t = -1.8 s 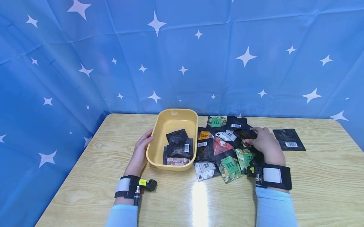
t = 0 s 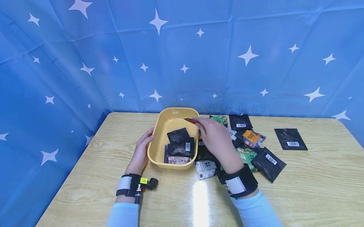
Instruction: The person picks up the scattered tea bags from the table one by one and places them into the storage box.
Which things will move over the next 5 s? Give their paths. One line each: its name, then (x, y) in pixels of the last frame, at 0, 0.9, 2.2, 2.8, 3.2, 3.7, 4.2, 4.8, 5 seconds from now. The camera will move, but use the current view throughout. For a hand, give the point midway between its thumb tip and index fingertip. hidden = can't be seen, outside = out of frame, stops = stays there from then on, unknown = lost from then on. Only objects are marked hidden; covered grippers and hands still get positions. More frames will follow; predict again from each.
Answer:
black tea bag with red front: (191, 120) (178, 149) (179, 152) stops
black tea bag with orange label: (251, 138) (251, 138) (251, 138) (249, 137) (250, 137) (249, 137) (250, 135) (237, 122) (221, 121)
right hand: (194, 122) (175, 137) (236, 134) (250, 139) (255, 138) (249, 140) (256, 133) (243, 121) (227, 122)

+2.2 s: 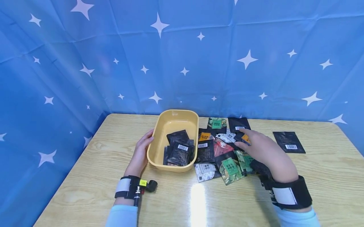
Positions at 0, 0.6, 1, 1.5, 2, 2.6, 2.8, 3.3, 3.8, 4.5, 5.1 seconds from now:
black tea bag with orange label: (245, 137) (248, 139) (249, 140) (248, 140) (249, 138) (237, 124) (220, 123) (178, 126) (163, 137) (166, 150) (167, 149)
right hand: (235, 136) (249, 141) (254, 141) (248, 142) (255, 136) (243, 124) (226, 124) (186, 129) (172, 140) (171, 146) (197, 143)

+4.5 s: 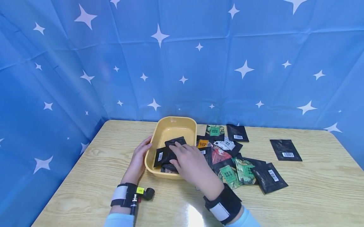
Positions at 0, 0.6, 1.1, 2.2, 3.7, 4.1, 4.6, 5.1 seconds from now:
black tea bag with red label: (270, 177) (270, 177) (270, 177) (269, 178) (274, 171) (257, 142) (233, 137) (199, 135)
right hand: (169, 153) (195, 150) (222, 150) (267, 164) (272, 163) (259, 143) (241, 138) (208, 136)

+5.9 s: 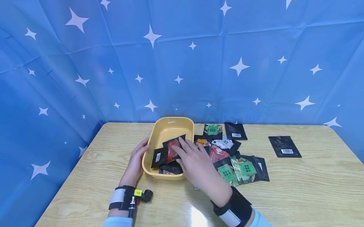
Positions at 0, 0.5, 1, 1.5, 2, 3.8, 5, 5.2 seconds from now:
black tea bag with barcode: (285, 147) (285, 147) (285, 147) (285, 147) (285, 147) (268, 134) (199, 134) (193, 137)
right hand: (174, 153) (180, 151) (215, 136) (241, 133) (260, 137) (263, 134) (206, 137) (199, 139)

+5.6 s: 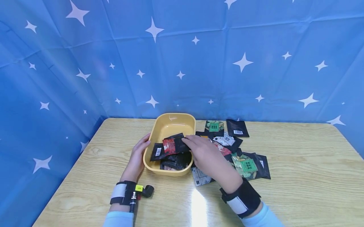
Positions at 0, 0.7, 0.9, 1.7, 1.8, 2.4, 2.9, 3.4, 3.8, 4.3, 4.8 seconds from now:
black tea bag with barcode: (182, 145) (175, 149) stops
right hand: (187, 144) (180, 148) (181, 148) (205, 139) (211, 138) (234, 137) (240, 142) (227, 140) (228, 145) (229, 140) (234, 139)

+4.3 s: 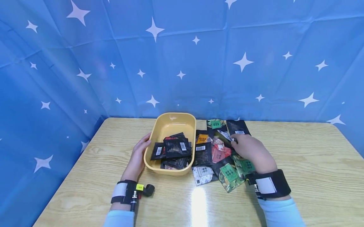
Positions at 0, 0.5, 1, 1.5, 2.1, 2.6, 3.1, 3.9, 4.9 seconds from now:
black tea bag with white label: (224, 138) (226, 141) (224, 142) (223, 139) (223, 129) (205, 129) (184, 137) (171, 159) (172, 159)
right hand: (229, 139) (235, 139) (227, 143) (228, 140) (229, 130) (212, 130) (192, 138) (175, 158) (197, 152)

